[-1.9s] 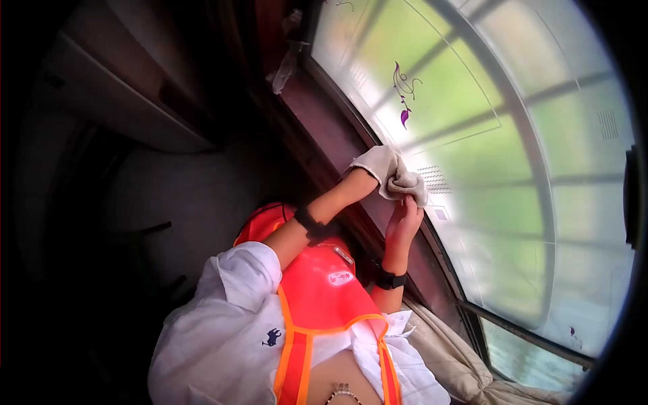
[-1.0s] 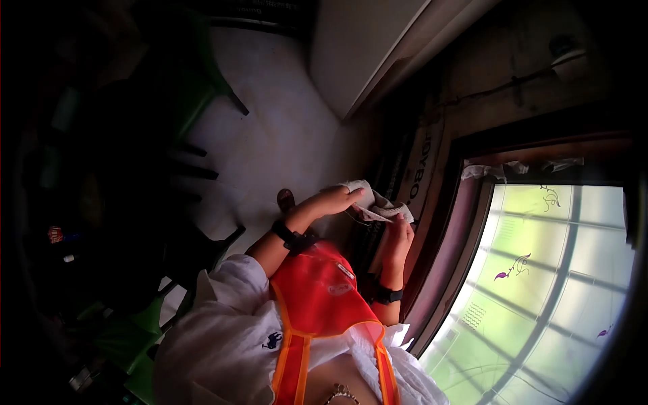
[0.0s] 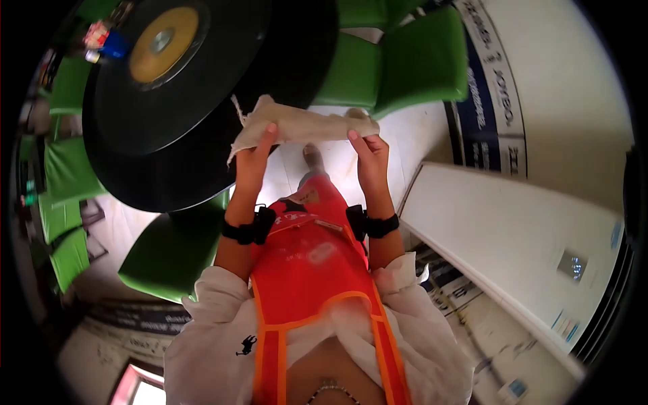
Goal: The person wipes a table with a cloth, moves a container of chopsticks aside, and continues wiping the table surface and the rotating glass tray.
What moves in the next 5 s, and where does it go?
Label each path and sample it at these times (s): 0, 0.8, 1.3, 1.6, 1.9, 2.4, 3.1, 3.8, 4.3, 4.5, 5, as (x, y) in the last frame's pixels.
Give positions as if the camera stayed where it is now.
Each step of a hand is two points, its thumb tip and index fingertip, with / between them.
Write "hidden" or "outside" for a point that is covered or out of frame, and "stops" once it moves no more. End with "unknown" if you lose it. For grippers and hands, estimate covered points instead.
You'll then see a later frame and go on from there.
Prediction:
frayed beige cloth: (302, 124) (246, 135) (269, 114) (295, 65) (296, 55) (238, 138) (158, 189) (192, 176) (261, 134) (254, 144) (254, 145)
left hand: (273, 126)/(273, 116) (219, 190)/(220, 186) (242, 148)/(237, 137) (301, 80)/(283, 68) (296, 58)/(272, 58) (238, 158)/(224, 175) (162, 201)/(152, 210) (200, 174)/(186, 185) (270, 144)/(252, 158) (241, 165)/(228, 173) (248, 170)/(233, 175)
right hand: (352, 129)/(352, 138) (271, 110)/(266, 106) (302, 101)/(297, 86) (317, 42)/(310, 34) (305, 27)/(297, 14) (249, 133)/(232, 133) (167, 190)/(157, 191) (208, 169)/(195, 170) (288, 129)/(266, 131) (283, 131)/(262, 132) (279, 133)/(256, 133)

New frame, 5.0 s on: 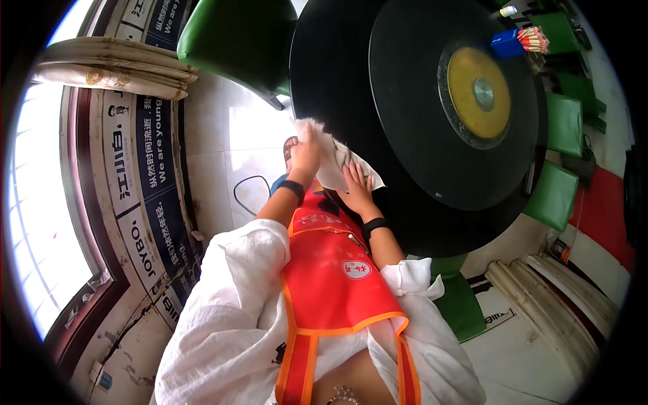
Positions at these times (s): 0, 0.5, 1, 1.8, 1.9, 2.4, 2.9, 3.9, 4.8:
frayed beige cloth: (334, 160) (334, 154) (334, 154) (334, 156) (333, 159) (334, 157) (335, 160) (334, 156) (350, 169)
left hand: (311, 146)/(310, 128) (312, 135)/(307, 115) (308, 137)/(307, 117) (310, 132)/(308, 119) (309, 140)/(309, 124) (310, 139)/(309, 120) (308, 148)/(309, 124) (310, 145)/(310, 123) (333, 164)/(332, 142)
right hand: (339, 189)/(345, 165) (340, 188)/(346, 162) (346, 189)/(352, 167) (347, 194)/(353, 172) (347, 194)/(353, 173) (347, 194)/(353, 172) (347, 197)/(353, 175) (349, 189)/(357, 170) (347, 197)/(355, 178)

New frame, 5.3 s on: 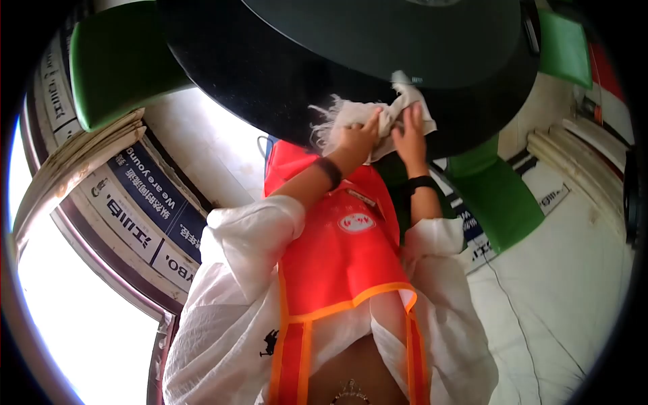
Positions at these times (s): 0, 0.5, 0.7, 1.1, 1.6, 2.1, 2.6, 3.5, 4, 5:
frayed beige cloth: (377, 122) (310, 96) (262, 74) (241, 49) outside outside (209, 4) (361, 130) (367, 125) (367, 41)
left hand: (363, 142)/(375, 121) (292, 113)/(278, 89) (246, 77)/(234, 69) (223, 46)/(224, 31) outside outside (200, 2)/outside (316, 119)/(317, 112) (309, 129)/(301, 129) (298, 67)/(295, 79)
right hand: (399, 128)/(408, 106) (321, 107)/(327, 78) (251, 72)/(261, 46) (243, 36)/(253, 15) outside outside (202, 2)/outside (403, 132)/(407, 113) (398, 141)/(397, 139) (378, 84)/(390, 63)

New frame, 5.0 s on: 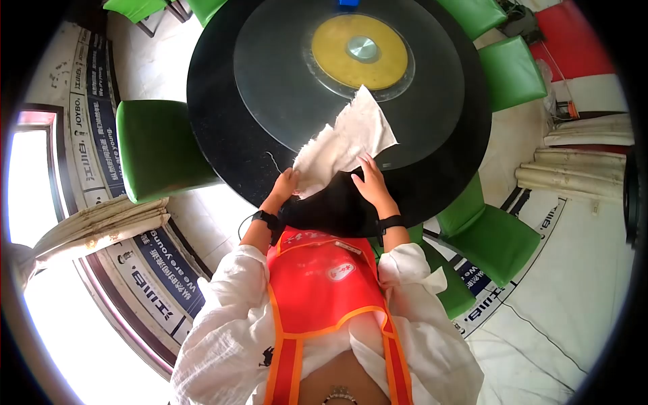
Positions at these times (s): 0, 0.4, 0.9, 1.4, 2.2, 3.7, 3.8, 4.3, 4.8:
frayed beige cloth: (342, 144) (307, 149) (309, 150) (339, 154) (388, 152) (367, 166) (367, 168) (343, 165) (285, 141)
left hand: (298, 171)/(297, 179) (252, 175)/(249, 182) (256, 179)/(253, 178) (283, 192)/(282, 192) (285, 197)/(281, 193) (360, 184)/(363, 176) (351, 171)/(359, 167) (288, 157)/(303, 157) (244, 123)/(251, 120)
right hand: (354, 175)/(360, 157) (303, 181)/(298, 161) (321, 184)/(318, 157) (343, 190)/(355, 163) (382, 164)/(399, 164) (387, 168)/(376, 166) (385, 170)/(375, 169) (364, 188)/(362, 187) (357, 175)/(360, 173)

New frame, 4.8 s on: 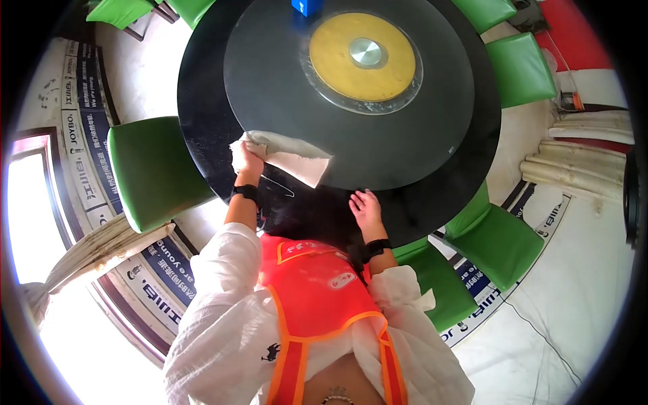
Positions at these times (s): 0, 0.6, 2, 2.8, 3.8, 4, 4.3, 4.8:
frayed beige cloth: (286, 157) (320, 172) (295, 179) (312, 216) (321, 206) (322, 197) (323, 181) (320, 172)
left hand: (242, 141)/(248, 137) (317, 182)/(321, 177) (284, 177)/(282, 172) (277, 227)/(280, 226) (297, 214)/(302, 195) (303, 206)/(303, 185) (308, 196)/(303, 174) (305, 194)/(302, 173)
right hand: (362, 194)/(365, 189) (361, 195)/(364, 190) (344, 215)/(347, 218) (352, 251)/(350, 244) (353, 225)/(359, 208) (351, 218)/(354, 201) (351, 211)/(355, 191) (350, 207)/(356, 187)

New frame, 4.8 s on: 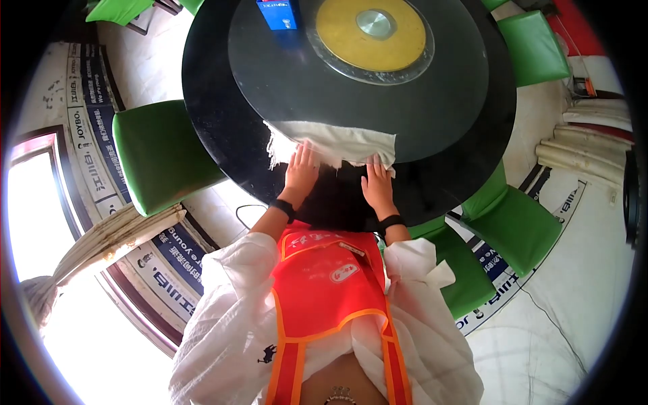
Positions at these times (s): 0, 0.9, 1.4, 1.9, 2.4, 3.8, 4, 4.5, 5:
frayed beige cloth: (332, 145) (328, 136) (324, 144) (324, 142) (336, 136) (335, 96) (333, 94) (333, 94) (308, 101)
left hand: (316, 169)/(313, 147) (297, 152)/(301, 131) (266, 144)/(259, 144) (259, 134)/(265, 135) (273, 103)/(272, 101) (330, 114)/(324, 83) (325, 108)/(321, 80) (321, 104)/(319, 77) (290, 112)/(283, 85)
right hand: (364, 181)/(370, 160) (345, 185)/(351, 161) (372, 185)/(386, 179) (378, 163)/(374, 166) (408, 135)/(401, 131) (344, 122)/(354, 97) (357, 122)/(364, 103) (377, 135)/(385, 115) (407, 132)/(412, 113)

